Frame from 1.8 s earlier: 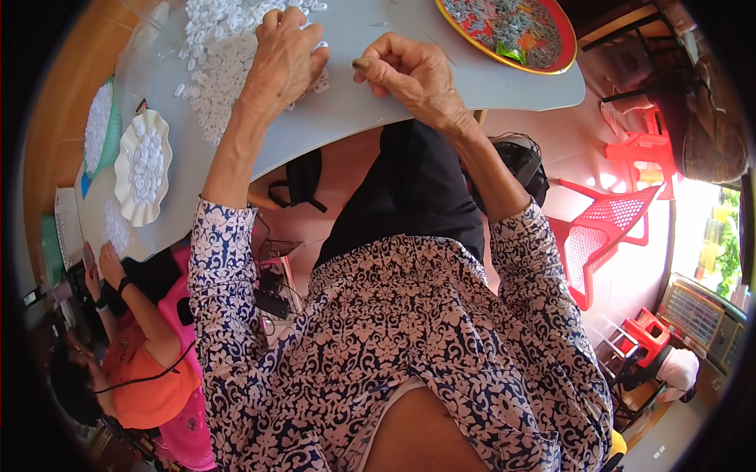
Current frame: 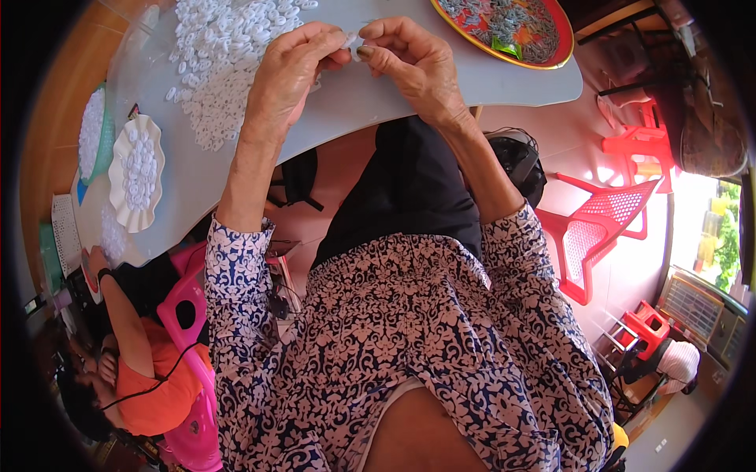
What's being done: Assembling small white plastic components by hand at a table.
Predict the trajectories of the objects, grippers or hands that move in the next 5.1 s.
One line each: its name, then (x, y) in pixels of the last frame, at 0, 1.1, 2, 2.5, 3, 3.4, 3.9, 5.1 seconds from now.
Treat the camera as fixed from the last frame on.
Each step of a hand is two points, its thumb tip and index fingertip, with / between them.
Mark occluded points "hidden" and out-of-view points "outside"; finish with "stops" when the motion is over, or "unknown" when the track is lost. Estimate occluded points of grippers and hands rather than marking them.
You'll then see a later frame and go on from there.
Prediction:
white oval plastic shell: (351, 41) (355, 46) (360, 64) (359, 50) hidden hidden hidden hidden
left hand: (337, 33)/(348, 41) (344, 41)/(349, 60) (345, 53)/(346, 74) (354, 56)/(354, 68) (356, 74)/(361, 88) (358, 75)/(363, 88) (374, 86)/(369, 88) (340, 61)/(345, 66)
right hand: (365, 52)/(363, 35) (359, 61)/(355, 37) (351, 76)/(363, 62) (366, 53)/(361, 50) outside (299, 25)/(290, 24) (320, 59)/(316, 53) (349, 58)/(348, 57)

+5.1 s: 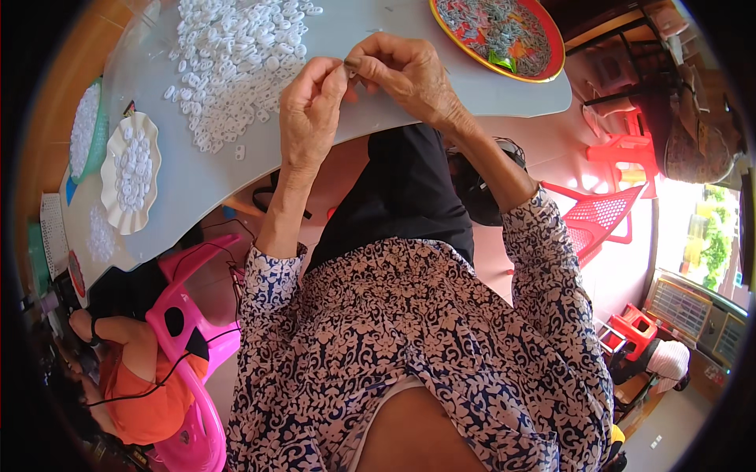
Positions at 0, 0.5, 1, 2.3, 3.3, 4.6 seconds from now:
left hand: (344, 67)/(348, 73) (349, 80)/(352, 87) (347, 76)/(351, 86) (349, 79)/(352, 89) (350, 80)/(352, 89) (336, 72)/(344, 78)
right hand: (353, 65)/(350, 65) (387, 20)/(385, 16) (383, 18)/(389, 17) (359, 10)/(360, 5) (367, 14)/(374, 12) (363, 49)/(360, 49)

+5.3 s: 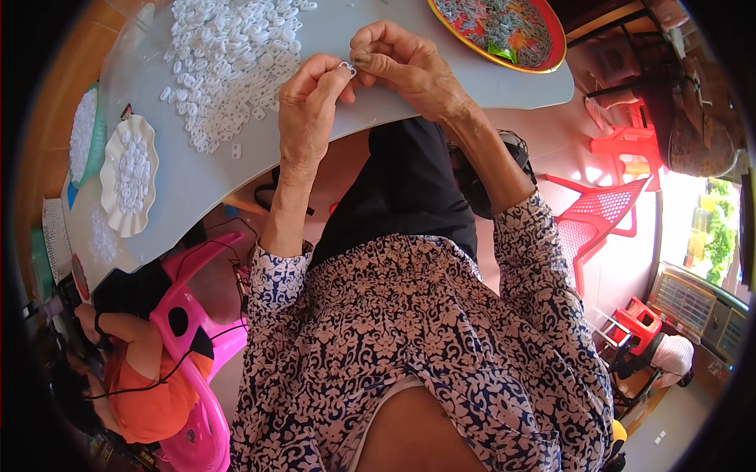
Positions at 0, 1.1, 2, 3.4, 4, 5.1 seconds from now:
left hand: (342, 67)/(352, 75) (343, 70)/(351, 83) (348, 71)/(355, 82) (352, 64)/(354, 69) (282, 39)/(288, 28) (345, 59)/(354, 42)
right hand: (359, 59)/(354, 51) (363, 63)/(363, 52) (366, 66)/(363, 50) (361, 52)/(357, 66) (363, 43)/(360, 55) (395, 33)/(387, 36)

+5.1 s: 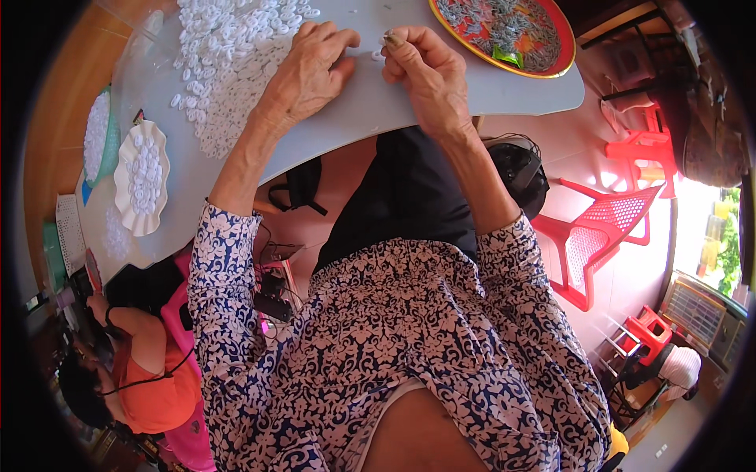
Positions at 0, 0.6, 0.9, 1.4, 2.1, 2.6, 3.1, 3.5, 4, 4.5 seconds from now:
left hand: (348, 66)/(356, 48) (354, 37)/(363, 35) (343, 30)/(360, 32) (344, 34)/(357, 42) (353, 48)/(357, 45) (341, 30)/(350, 24) (351, 33)/(357, 32) (354, 39)/(355, 48) (348, 37)/(351, 57) (350, 41)/(347, 54)
right hand: (394, 39)/(387, 42) (387, 40)/(383, 40) (374, 48)/(372, 42) (372, 54)/(371, 40) (377, 47)/(374, 36) (372, 52)/(374, 35) (373, 52)/(375, 35) (373, 53)/(375, 36) (366, 60)/(372, 37) (365, 62)/(369, 38)

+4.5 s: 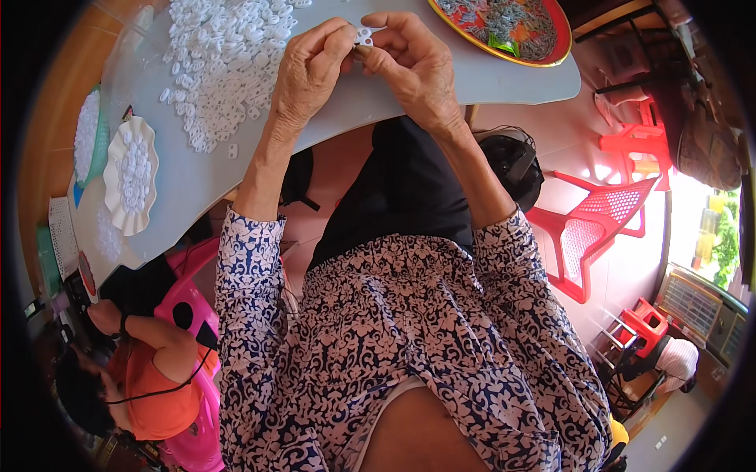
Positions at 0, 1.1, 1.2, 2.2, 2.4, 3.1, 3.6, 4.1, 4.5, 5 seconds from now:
white oval plastic shell: (363, 34) (362, 55) (366, 56) hidden hidden hidden hidden hidden hidden hidden
flat white plastic insert with holes: hidden hidden hidden hidden hidden (320, 54) (332, 45) (346, 36) (345, 46) (335, 42)
left hand: (348, 29)/(344, 43) (350, 41)/(349, 60) (352, 43)/(349, 63) (360, 72)/(366, 87) (356, 68)/(363, 83) (378, 78)/(380, 87) (370, 68)/(370, 78) (328, 52)/(329, 48) (340, 51)/(336, 39) (322, 46)/(340, 51)
right hand: (363, 51)/(367, 27) (356, 63)/(368, 52) (358, 63)/(370, 56) outside outside (329, 48)/(326, 44) (325, 48)/(321, 41) (346, 27)/(339, 25) (348, 33)/(342, 41) (342, 39)/(338, 43)

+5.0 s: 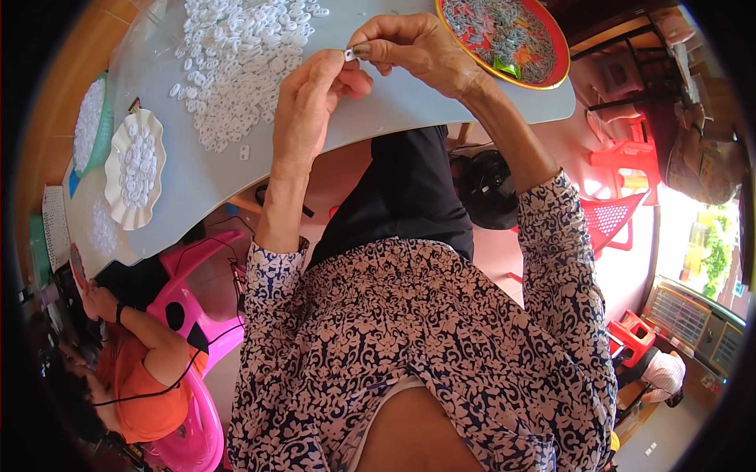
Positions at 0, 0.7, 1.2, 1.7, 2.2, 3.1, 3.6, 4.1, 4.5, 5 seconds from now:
flat white plastic insert with holes: (350, 54) (350, 58) (362, 62) (363, 63) (365, 66) (363, 65) hidden hidden hidden hidden
white oval plastic shell: hidden hidden hidden hidden hidden hidden hidden (320, 29) (325, 34) (372, 47)
left hand: (337, 57)/(353, 63) (337, 57)/(353, 65) (351, 61)/(370, 69) (356, 62)/(367, 74) (358, 63)/(369, 72) (366, 68)/(375, 75) (304, 48)/(301, 37) (312, 36)/(313, 25) (316, 36)/(322, 28) (369, 72)/(368, 58)
right hand: (357, 52)/(352, 55) outside (403, 3)/(402, 2) (376, 51)/(369, 54) (374, 54)/(366, 43) (372, 57)/(368, 66) (379, 51)/(375, 59) (375, 53)/(371, 60) (377, 53)/(372, 58) (386, 41)/(377, 47)

